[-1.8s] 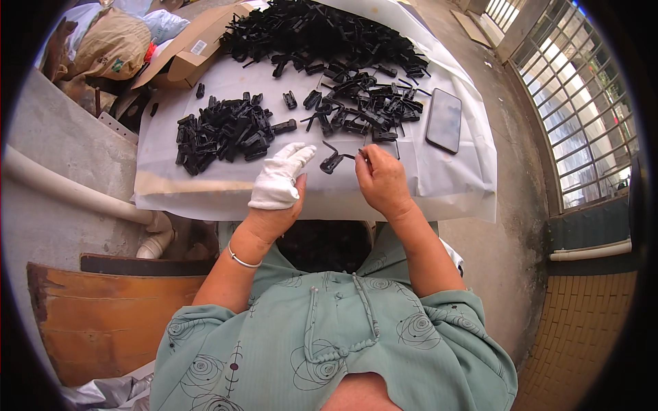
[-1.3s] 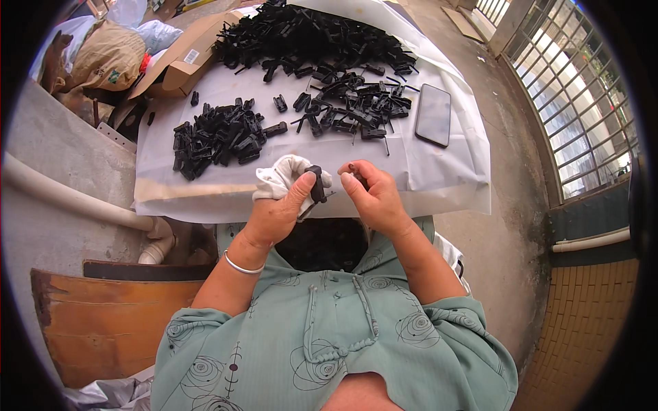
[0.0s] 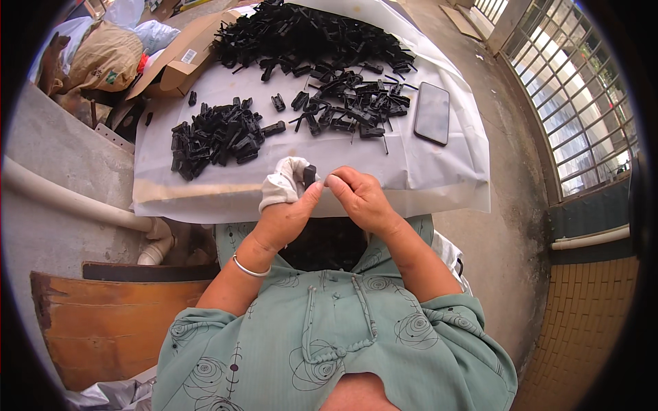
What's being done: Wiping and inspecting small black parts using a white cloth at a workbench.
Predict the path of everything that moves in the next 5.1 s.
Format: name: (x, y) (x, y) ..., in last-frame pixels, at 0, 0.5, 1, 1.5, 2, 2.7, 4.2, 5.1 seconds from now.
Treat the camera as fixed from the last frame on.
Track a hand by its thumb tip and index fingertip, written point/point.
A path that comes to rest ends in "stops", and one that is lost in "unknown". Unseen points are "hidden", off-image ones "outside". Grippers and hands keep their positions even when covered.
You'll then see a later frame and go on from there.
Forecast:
small black plastic part: (309, 177) (317, 187) (318, 184) (300, 148) (284, 116) stops
small black plastic part: (371, 132) (371, 132) (371, 132) (372, 131) (328, 169) (326, 181) (320, 185) (299, 167)
left hand: (318, 185)/(309, 169) (320, 196)/(327, 180) (319, 193)/(324, 179) (275, 141)/(268, 108) (327, 177)/(325, 161) (327, 194)/(329, 175) (320, 192)/(327, 173) (297, 169)/(297, 140)
right hand: (326, 184)/(328, 190) (327, 187)/(332, 188) (323, 187)/(326, 197) (366, 139)/(374, 136) (333, 182)/(337, 178) (335, 182)/(341, 194) (325, 193)/(331, 195) (326, 169)/(333, 180)

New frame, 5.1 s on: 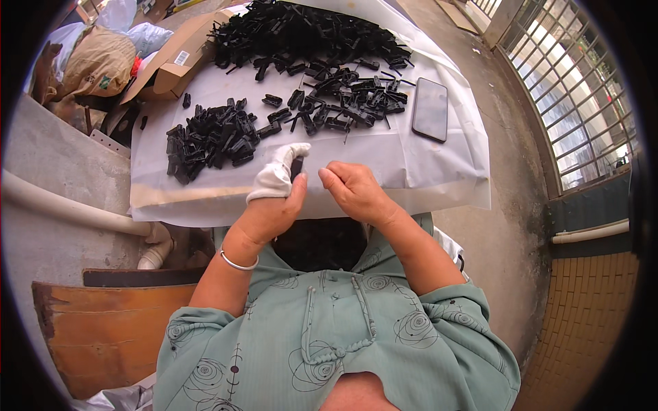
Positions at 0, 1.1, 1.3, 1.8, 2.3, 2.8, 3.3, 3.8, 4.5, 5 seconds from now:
small black plastic part: (296, 167) (246, 89) stops
small black plastic part: (337, 124) (327, 182) (322, 176) (326, 178) (321, 184) (315, 182) (316, 188) (318, 190) (312, 184) hidden
left hand: (295, 170)/(294, 140) (328, 199)/(328, 178) (321, 183)/(318, 154) (324, 194)/(327, 171) (325, 191)/(324, 169) (317, 191)/(324, 170) (322, 195)/(330, 179) (321, 199)/(327, 176) (316, 193)/(322, 179) (284, 159)/(287, 146)
right hand: (324, 169)/(331, 180) (345, 176)/(344, 181) (317, 218)/(326, 200) (327, 180)/(338, 190) (326, 182)/(327, 193) (331, 190)/(333, 188) (327, 190)/(331, 202) (325, 191)/(333, 200) (317, 187)/(325, 198) (353, 133)/(357, 118)

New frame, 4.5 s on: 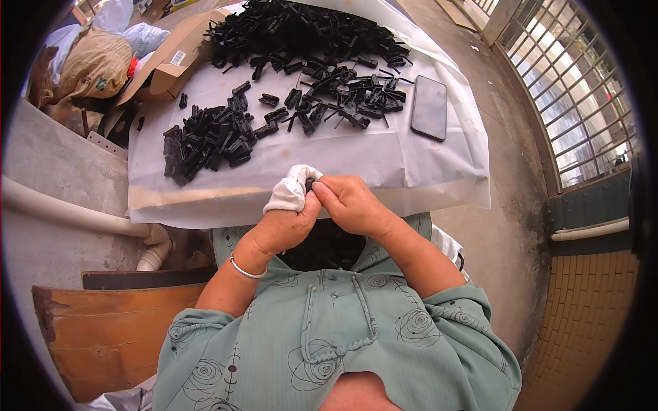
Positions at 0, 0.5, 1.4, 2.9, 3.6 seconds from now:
small black plastic part: (349, 115) (346, 119) (322, 176) (316, 180) (303, 179)
left hand: (313, 194)/(319, 180) (281, 160)/(283, 147) (324, 189)/(323, 174) (316, 188)/(324, 170) (305, 185)/(310, 169)
right hand: (314, 188)/(323, 199) (351, 132)/(354, 117) (330, 179)/(338, 185) (328, 190)/(330, 188) (315, 178)/(322, 188)

